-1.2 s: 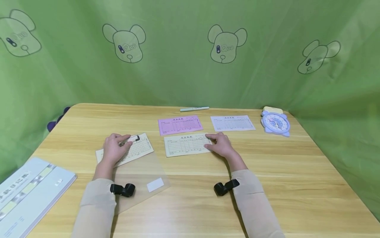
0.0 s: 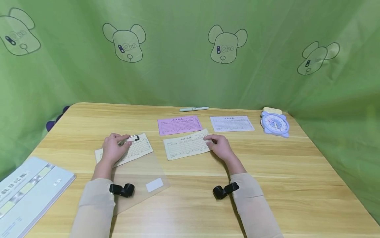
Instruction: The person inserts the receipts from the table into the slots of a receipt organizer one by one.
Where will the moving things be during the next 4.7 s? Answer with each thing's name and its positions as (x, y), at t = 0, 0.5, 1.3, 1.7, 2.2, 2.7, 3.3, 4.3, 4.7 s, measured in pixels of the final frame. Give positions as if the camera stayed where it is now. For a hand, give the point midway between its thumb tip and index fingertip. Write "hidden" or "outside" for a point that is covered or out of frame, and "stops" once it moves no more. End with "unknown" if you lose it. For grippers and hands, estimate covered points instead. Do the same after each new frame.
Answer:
pale yellow receipt: (188, 145) (188, 142) (165, 150) (148, 156) (137, 156) (131, 155) (130, 153) (129, 149) (130, 149)
right hand: (215, 140) (216, 139) (194, 141) (179, 144) (167, 148) (160, 149) (159, 148) (158, 144) (157, 143)

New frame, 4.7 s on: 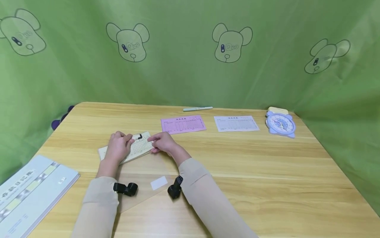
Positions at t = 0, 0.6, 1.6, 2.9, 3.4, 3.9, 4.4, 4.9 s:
right hand: (160, 143) (163, 146) (213, 130) (254, 122) (253, 126) stops

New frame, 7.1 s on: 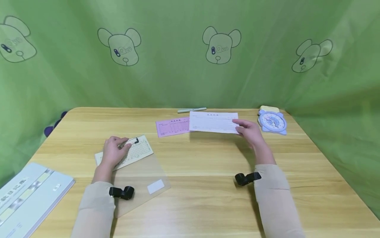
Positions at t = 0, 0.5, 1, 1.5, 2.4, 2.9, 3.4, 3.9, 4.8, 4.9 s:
white receipt: (214, 122) (181, 132) (161, 149) (145, 157) (132, 158) (130, 156) (130, 155) stops
right hand: (241, 124) (211, 131) (191, 140) (175, 145) (161, 150) (160, 150) (159, 149) (158, 147) (160, 148) (161, 149)

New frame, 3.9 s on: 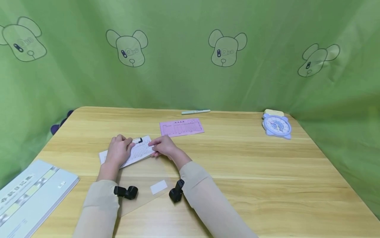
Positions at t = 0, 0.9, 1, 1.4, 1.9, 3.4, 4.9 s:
right hand: (161, 148) (164, 149) (165, 150) (179, 141) (205, 123) (203, 123) (211, 128)

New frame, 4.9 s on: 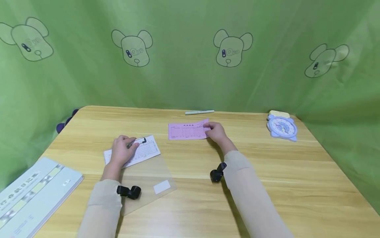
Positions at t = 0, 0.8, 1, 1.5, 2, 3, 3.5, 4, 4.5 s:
pink receipt: (189, 130) (175, 139) (170, 148) (153, 156) (141, 157) (136, 156) (136, 153) (136, 152) hidden
right hand: (215, 129) (205, 135) (200, 141) (183, 145) (171, 148) (165, 151) (164, 148) (163, 146) unknown

